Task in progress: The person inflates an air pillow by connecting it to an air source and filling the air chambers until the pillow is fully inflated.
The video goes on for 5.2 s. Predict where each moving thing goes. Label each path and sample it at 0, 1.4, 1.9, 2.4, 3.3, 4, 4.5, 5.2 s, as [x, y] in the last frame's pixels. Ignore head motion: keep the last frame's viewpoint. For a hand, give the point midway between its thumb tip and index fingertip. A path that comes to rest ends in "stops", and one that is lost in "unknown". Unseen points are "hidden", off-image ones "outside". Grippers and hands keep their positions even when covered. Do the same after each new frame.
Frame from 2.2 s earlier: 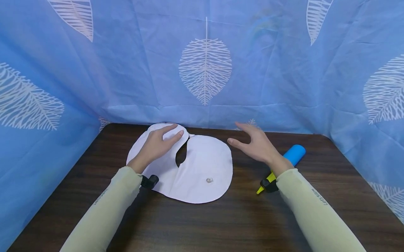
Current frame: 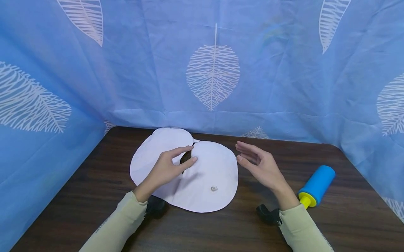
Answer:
left hand: [199, 153] [218, 188] stops
right hand: [242, 151] [226, 173] [221, 184] [220, 186] [216, 189] [216, 189] stops

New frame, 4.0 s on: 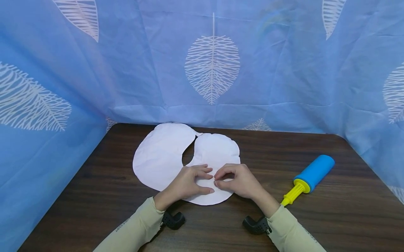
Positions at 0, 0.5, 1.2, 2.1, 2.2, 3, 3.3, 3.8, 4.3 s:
right hand: [219, 182] [220, 182] [221, 181] [223, 179] [223, 179] [228, 177] stops

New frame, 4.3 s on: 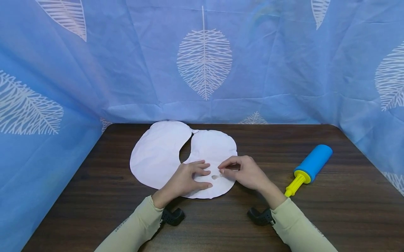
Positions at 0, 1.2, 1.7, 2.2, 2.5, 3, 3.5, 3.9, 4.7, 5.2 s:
blue hand pump with yellow nozzle: [309, 169] [309, 169] [309, 169] [309, 169] [309, 169] [306, 168] [304, 167] [303, 166] [294, 166] [291, 166]
right hand: [226, 170] [266, 159] [304, 157] [314, 156] [315, 157] [313, 163] [309, 166] [303, 168] [290, 169] [286, 167]

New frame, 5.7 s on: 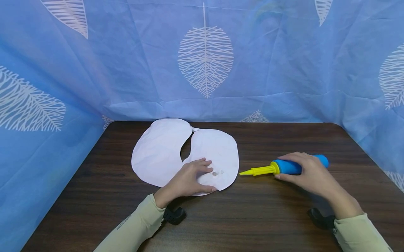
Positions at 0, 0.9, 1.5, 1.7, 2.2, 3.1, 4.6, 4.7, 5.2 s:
blue hand pump with yellow nozzle: [288, 166] [272, 173] [270, 174] stops
left hand: [219, 180] [220, 177] [220, 177] [221, 177] [221, 175] [220, 171] [217, 173] [217, 172] [218, 168]
right hand: [281, 167] [257, 172] [254, 174] stops

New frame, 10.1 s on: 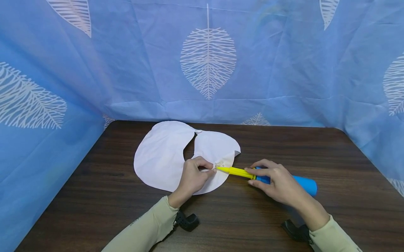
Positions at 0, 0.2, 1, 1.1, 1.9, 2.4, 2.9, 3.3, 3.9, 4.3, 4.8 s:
blue hand pump with yellow nozzle: [269, 179] [269, 179] [270, 178] [270, 179] [269, 178] [269, 179] [266, 174] [265, 170] [264, 169] [264, 169] [276, 170]
right hand: [252, 176] [252, 177] [253, 177] [253, 177] [253, 178] [256, 177] [275, 178] [292, 172] [293, 170] [293, 171] [309, 171]

